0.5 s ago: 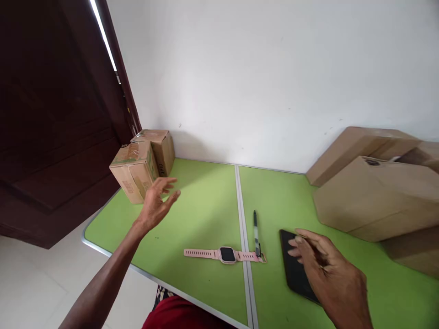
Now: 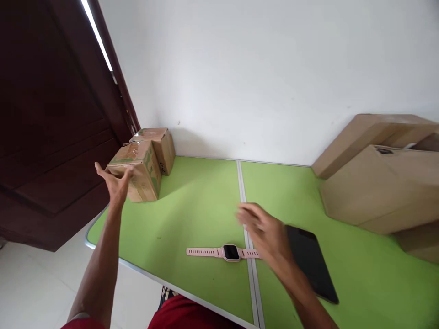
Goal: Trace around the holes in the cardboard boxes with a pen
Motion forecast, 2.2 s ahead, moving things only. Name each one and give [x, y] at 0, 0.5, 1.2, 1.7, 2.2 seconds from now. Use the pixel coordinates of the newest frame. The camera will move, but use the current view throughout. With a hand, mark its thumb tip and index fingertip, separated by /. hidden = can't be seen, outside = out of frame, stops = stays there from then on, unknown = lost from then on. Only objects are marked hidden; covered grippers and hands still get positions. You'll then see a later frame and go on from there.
green-printed coconut cardboard box: [136, 171] [144, 170] [206, 189] [215, 211] [224, 239]
left hand: [130, 163]/[98, 161] [120, 167]/[140, 160] [180, 174]/[191, 175] [194, 203]/[187, 195] [189, 251]/[177, 216]
right hand: [236, 209]/[232, 209] [141, 173]/[155, 159] [207, 215]/[228, 189] [217, 240]/[280, 192] [215, 302]/[301, 241]

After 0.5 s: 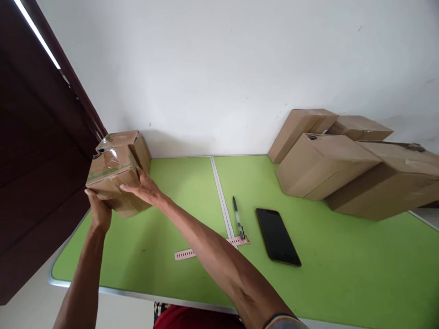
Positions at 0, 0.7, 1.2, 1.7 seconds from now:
green-printed coconut cardboard box: [118, 181] [186, 190] [197, 211] [209, 236]
left hand: [85, 184]/[110, 171] [157, 181]/[169, 179] [175, 210]/[168, 202] [177, 264]/[159, 228]
right hand: [113, 187]/[129, 167] [190, 219]/[206, 187] [203, 245]/[249, 184] [209, 308]/[272, 225]

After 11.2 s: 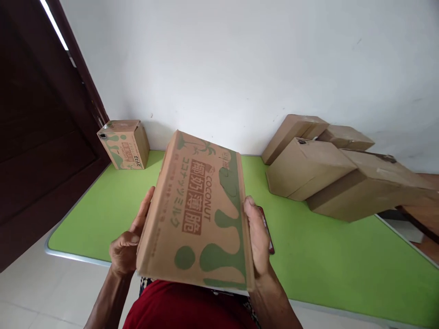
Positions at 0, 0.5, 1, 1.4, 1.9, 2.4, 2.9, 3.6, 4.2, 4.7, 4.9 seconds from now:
green-printed coconut cardboard box: [198, 210] [171, 195] [202, 200] [196, 199] [190, 196] [204, 218] [219, 222] [228, 227] [231, 224] [228, 220] [230, 220]
right hand: [247, 197]/[224, 178] [205, 226]/[218, 169] [244, 201]/[234, 176] [222, 217]/[237, 192] [208, 227]/[229, 203] [198, 199]/[218, 172] [220, 198]/[239, 187] [227, 200]/[248, 194] [220, 203]/[254, 176] [220, 210]/[252, 173] [223, 211]/[254, 173]

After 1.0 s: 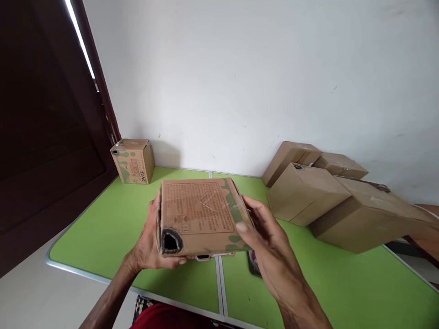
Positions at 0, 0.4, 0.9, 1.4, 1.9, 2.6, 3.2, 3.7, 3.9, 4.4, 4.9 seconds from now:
green-printed coconut cardboard box: [202, 218] [198, 216] [192, 213] [204, 235] [218, 239] [226, 245] [229, 242] [227, 238] [228, 239] [225, 238] [207, 241]
right hand: [239, 220]/[233, 197] [220, 235]/[236, 213] [208, 245]/[228, 223] [199, 216]/[218, 192] [218, 216]/[237, 207] [225, 219]/[246, 215] [219, 221]/[251, 198] [219, 229]/[250, 195] [222, 229]/[251, 195] [220, 227]/[247, 193] [203, 215]/[227, 185]

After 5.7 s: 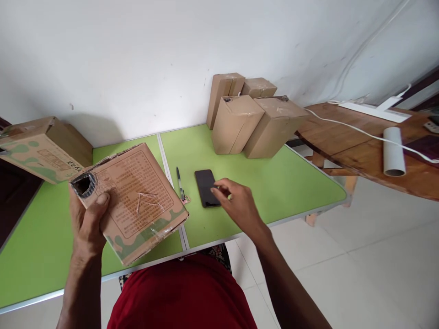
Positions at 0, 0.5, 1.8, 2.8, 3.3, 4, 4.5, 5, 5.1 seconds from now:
green-printed coconut cardboard box: [132, 203] [140, 210] [140, 217] [138, 214] [138, 214] [141, 212] [142, 210] stops
black pen: [180, 184] [178, 175] [141, 194] [121, 212] [127, 213] [134, 211] [133, 207] [141, 205] [143, 204]
left hand: [105, 191]/[106, 182] [117, 200]/[106, 173] [136, 212]/[116, 180] [141, 213]/[117, 180] [142, 213]/[117, 178] [145, 212]/[120, 180] [145, 209]/[121, 179] [149, 209]/[123, 179] [150, 210]/[124, 179]
right hand: [212, 190]/[211, 191] [176, 184]/[181, 181] [156, 172]/[151, 182] [133, 198]/[122, 200] [134, 200]/[122, 200] [137, 200]/[126, 200] [136, 192]/[130, 196] [140, 190]/[138, 198] [142, 190]/[139, 198]

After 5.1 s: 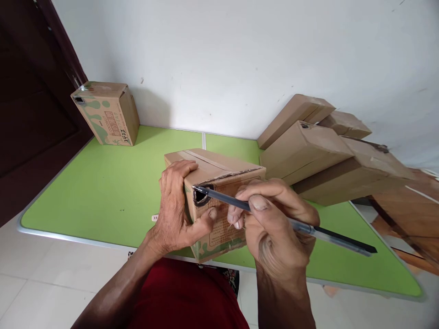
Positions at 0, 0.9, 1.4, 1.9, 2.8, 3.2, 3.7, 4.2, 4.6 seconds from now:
green-printed coconut cardboard box: [214, 206] [214, 189] [212, 176] [204, 171] [205, 187] [224, 194] [229, 216] [223, 216] [219, 210]
black pen: [285, 219] [290, 217] [331, 224] [237, 228] [264, 242] [264, 242] hidden hidden hidden
left hand: [219, 211]/[201, 168] [222, 214]/[208, 174] [218, 208]/[212, 176] [206, 202]/[201, 169] [176, 152]/[186, 147] [213, 195]/[186, 127] unknown
right hand: [248, 194]/[238, 200] [262, 193]/[251, 205] [316, 192]/[295, 207] [226, 213]/[235, 224] [230, 189]/[225, 180] [252, 168]/[241, 163] [270, 189]/[252, 186] [267, 192]/[252, 191] [280, 184]/[264, 188]

